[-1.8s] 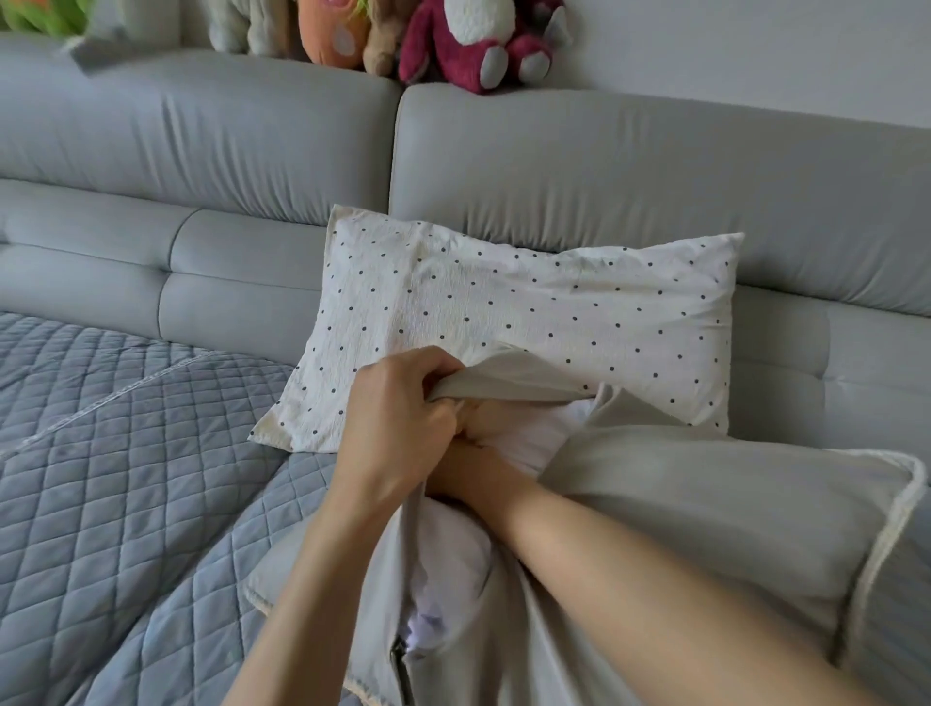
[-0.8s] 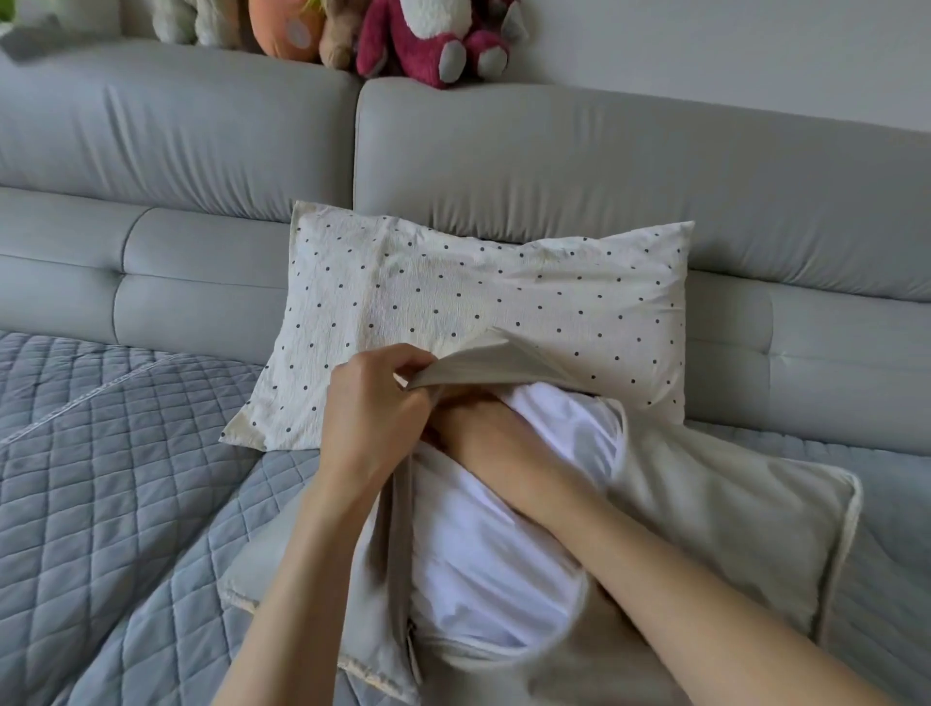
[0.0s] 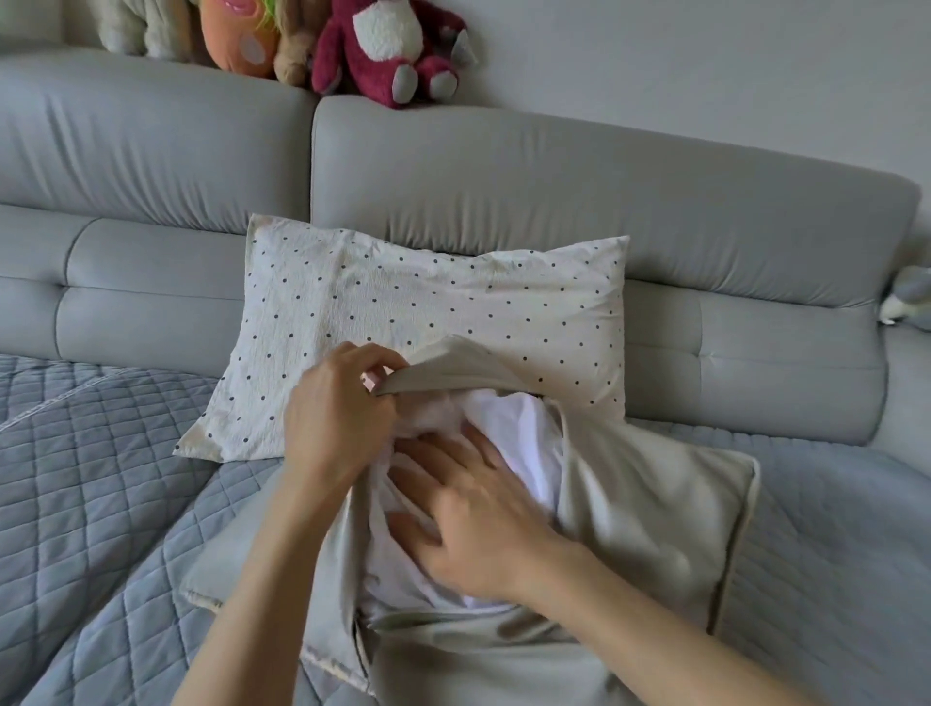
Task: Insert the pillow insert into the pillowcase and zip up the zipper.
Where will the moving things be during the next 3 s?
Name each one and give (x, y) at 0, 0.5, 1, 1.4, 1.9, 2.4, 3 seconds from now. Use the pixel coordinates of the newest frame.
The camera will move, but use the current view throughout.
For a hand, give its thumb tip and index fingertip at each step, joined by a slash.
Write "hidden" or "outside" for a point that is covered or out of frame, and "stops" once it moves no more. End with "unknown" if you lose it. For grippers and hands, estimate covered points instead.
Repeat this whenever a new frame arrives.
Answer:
gray and yellow zippered pillowcase: (575, 539) (600, 623) (666, 643) (693, 690) outside outside outside
white pillow insert: (465, 502) (504, 529) (556, 579) (565, 651) (558, 642) (514, 613) (509, 627)
left hand: (377, 392)/(415, 362) (442, 403)/(467, 369) (451, 458)/(452, 465) (446, 422)/(439, 400) (475, 407)/(495, 390) (445, 401)/(466, 379) (451, 453)/(466, 437)
right hand: (392, 509)/(393, 474) (591, 426)/(550, 408) (514, 424)/(511, 440) (487, 488)/(492, 513) (460, 449)/(466, 404) (430, 434)/(438, 421) (431, 456)/(436, 437)

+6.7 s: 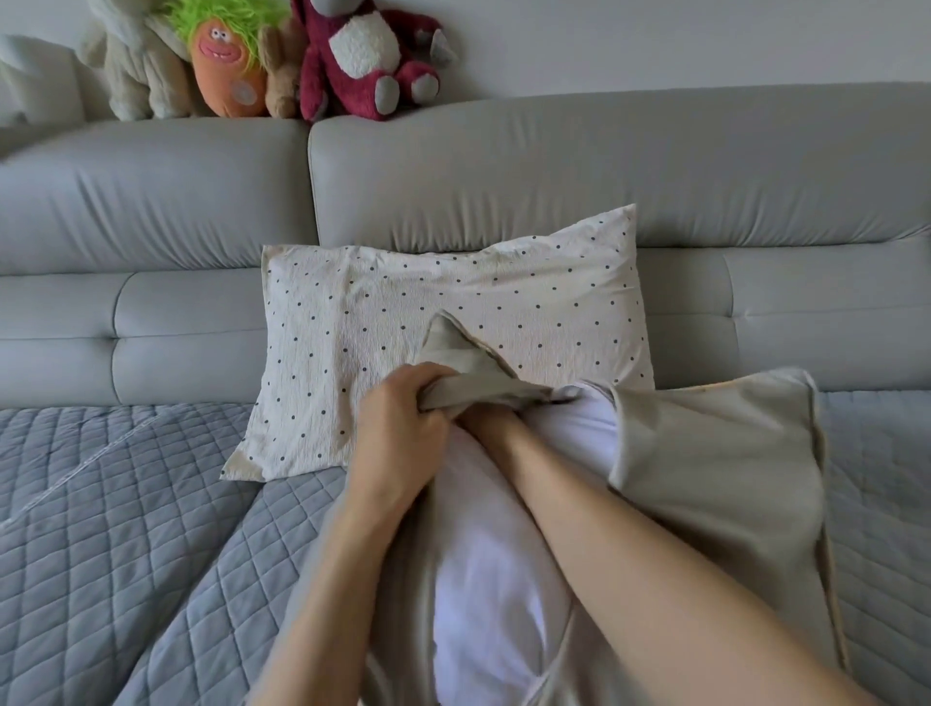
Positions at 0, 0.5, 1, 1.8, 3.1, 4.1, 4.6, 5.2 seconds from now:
gray and yellow zippered pillowcase: (596, 626) (625, 680) (592, 631) (585, 613) (513, 674) (519, 689) (496, 649) (503, 666)
white pillow insert: hidden (520, 584) (505, 549) (484, 494) (506, 568) (501, 558) (494, 491) (485, 526)
left hand: (442, 402)/(468, 378) (464, 393)/(484, 378) (439, 414)/(466, 370) (406, 357)/(433, 347) (548, 560)/(491, 552) (487, 563)/(480, 585) (506, 493)/(476, 454) (492, 541)/(472, 527)

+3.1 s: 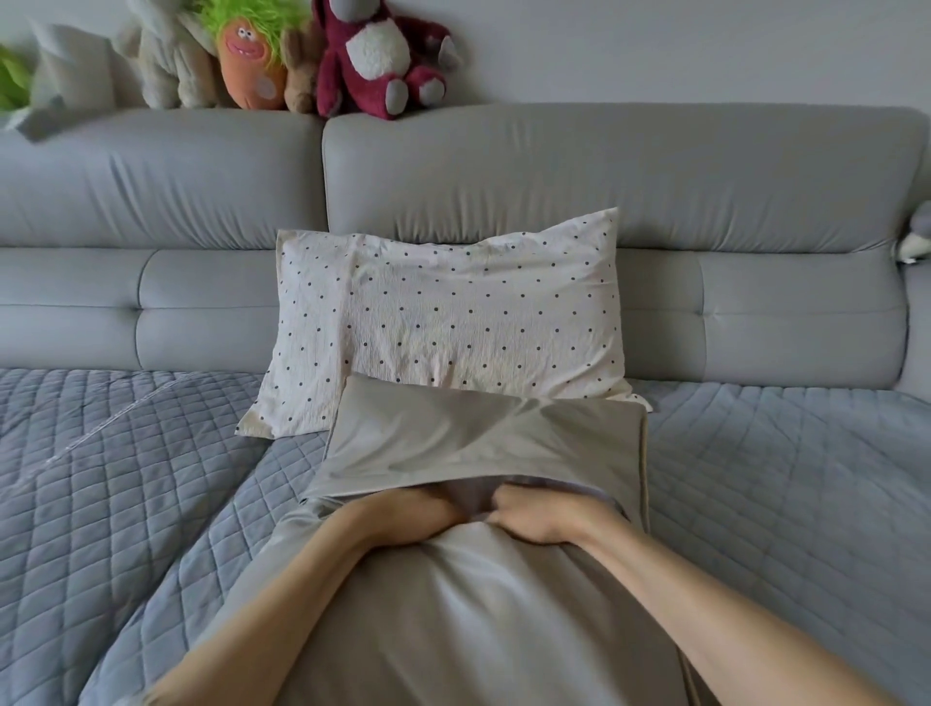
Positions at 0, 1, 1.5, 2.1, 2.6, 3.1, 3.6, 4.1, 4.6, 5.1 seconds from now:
gray and yellow zippered pillowcase: (473, 575) (476, 582) (462, 561) (467, 574) (460, 601) (464, 613) (453, 616) (464, 620) (558, 518) (580, 535)
white pillow insert: (473, 498) (469, 488) (468, 441) (460, 468) (455, 464) (465, 509) (463, 460) (460, 511) (533, 339) (571, 401)
left hand: (504, 486)/(464, 491) (454, 480)/(450, 504) (478, 441)/(457, 414) (464, 477)/(450, 472) (436, 486)/(419, 488) (455, 532)/(434, 539) (418, 494)/(415, 490) (465, 591)/(455, 578) (541, 392)/(476, 407) (546, 404)/(520, 421)
right hand: (466, 516)/(490, 537) (469, 482)/(469, 484) (482, 432)/(483, 422) (464, 461)/(466, 458) (464, 483)/(478, 469) (478, 544)/(486, 557) (470, 550)/(481, 500) (443, 664)/(486, 621) (550, 380)/(582, 381) (605, 425)/(617, 411)

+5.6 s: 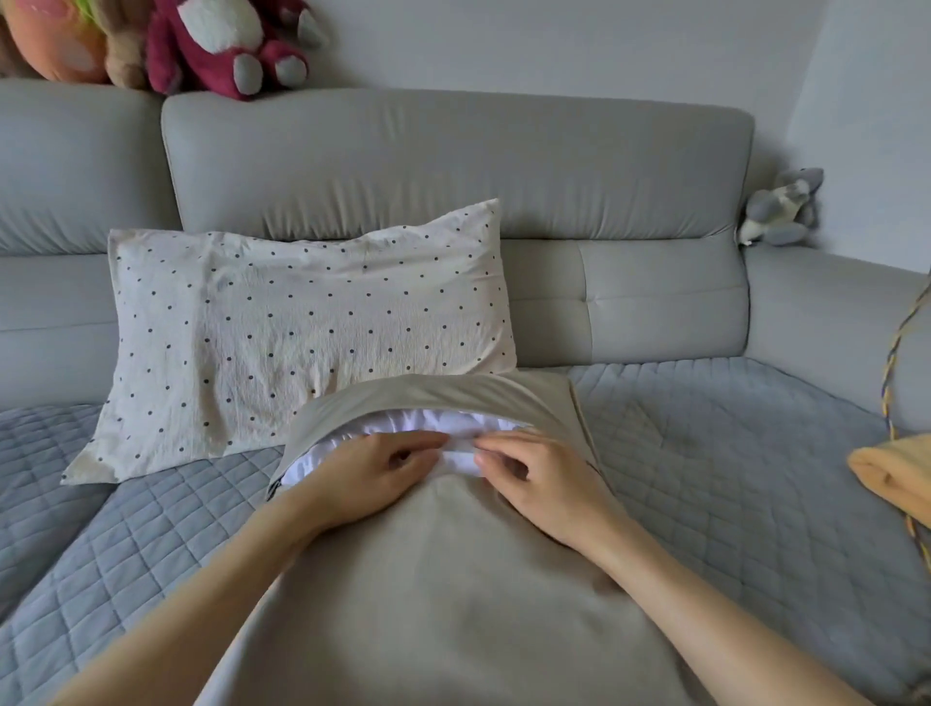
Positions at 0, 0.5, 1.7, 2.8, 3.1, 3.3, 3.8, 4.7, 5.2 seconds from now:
gray and yellow zippered pillowcase: (451, 553) (456, 570) (443, 525) (426, 563) (409, 562) (410, 578) (399, 560) (409, 533) (410, 534)
white pillow insert: (444, 434) (440, 432) (433, 412) (417, 416) (346, 437) (459, 443) (432, 418) (443, 427) (431, 421)
left hand: (444, 450)/(463, 443) (411, 469)/(386, 482) (392, 430)/(380, 440) (360, 432)/(363, 412) (283, 480)/(328, 451) (302, 502)/(340, 476) (274, 492)/(270, 500) (252, 448)/(224, 473) (259, 460)/(249, 493)
right hand: (476, 447)/(468, 445) (498, 439)/(532, 470) (504, 417)/(507, 432) (482, 400)/(479, 389) (340, 440)/(335, 407) (342, 489)/(332, 444) (251, 452)/(272, 465) (300, 485)/(295, 445) (275, 460)/(292, 476)

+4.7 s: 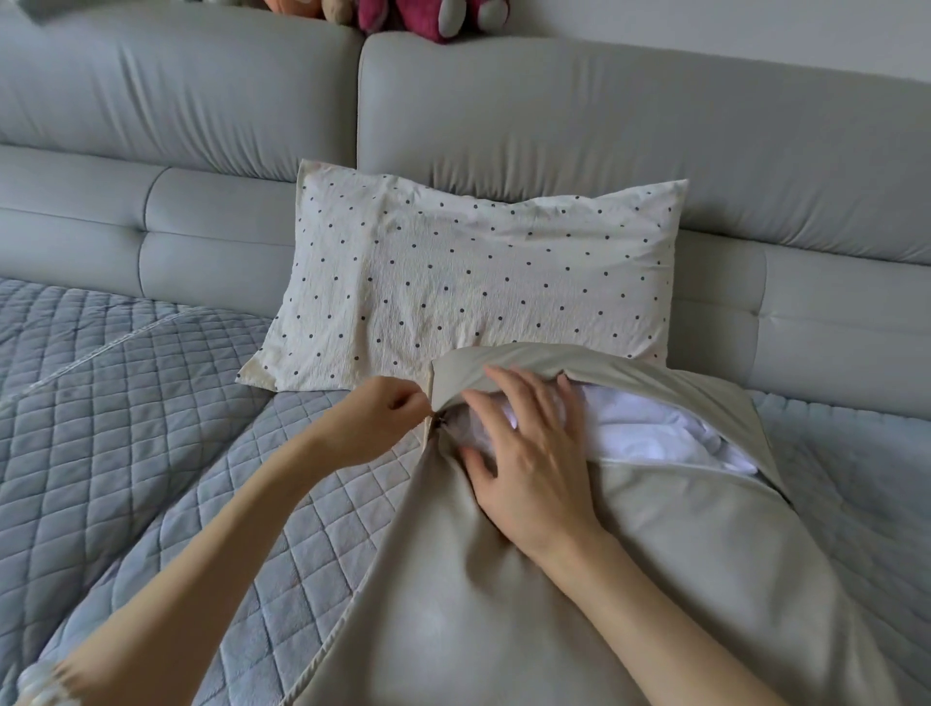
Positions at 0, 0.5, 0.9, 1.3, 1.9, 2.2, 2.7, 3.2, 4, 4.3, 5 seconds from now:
gray and yellow zippered pillowcase: (575, 531) (570, 532) (541, 518) (537, 528) (508, 541) (517, 544) (510, 537) (518, 537) (547, 528) (561, 525) (632, 528)
white pillow insert: (633, 429) (614, 418) (592, 409) (595, 406) (602, 406) (613, 402) (593, 408) (653, 413) (663, 419) (690, 421) hidden
left hand: (423, 398)/(401, 417) (426, 411)/(415, 441) (415, 427)/(435, 438) (437, 435)/(442, 422) (433, 430)/(440, 426) (423, 431)/(428, 430) (412, 430)/(420, 431) (419, 439)/(420, 434) (512, 385)/(510, 387) (516, 368)/(513, 374) (659, 395)/(647, 381)
right hand: (470, 449)/(469, 406) (448, 416)/(456, 435) (429, 427)/(429, 425) (457, 414)/(457, 431) (446, 400)/(457, 412) (457, 415)/(470, 429) (419, 413)/(442, 415) (477, 390)/(496, 400) (508, 389)/(530, 398) (544, 370)/(557, 392) (756, 412)/(768, 436)

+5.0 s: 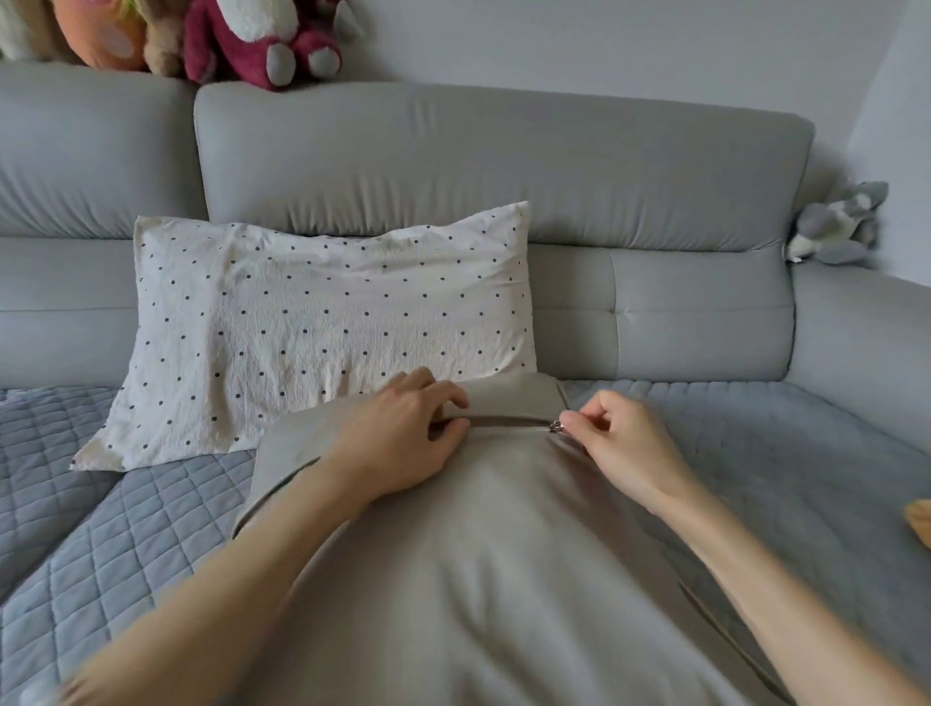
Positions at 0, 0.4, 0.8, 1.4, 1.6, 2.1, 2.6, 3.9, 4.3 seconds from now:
gray and yellow zippered pillowcase: (465, 546) (478, 544) (482, 536) (482, 537) (481, 551) (480, 553) (477, 560) (461, 615) (448, 580)
left hand: (469, 412)/(467, 399) (533, 425)/(509, 435) (580, 438)/(571, 440) (583, 433)/(568, 438) (591, 434)/(572, 437) (602, 441)/(591, 438) (607, 452)/(584, 458) outside/(350, 676) outside/(338, 557)
right hand: (565, 411)/(578, 431) (589, 442)/(600, 461) (587, 439)/(592, 461) (604, 458)/(630, 478) (607, 477)/(622, 494) (599, 465)/(609, 485) (611, 472)/(620, 490) (674, 572)/(694, 637) outside/(588, 524)

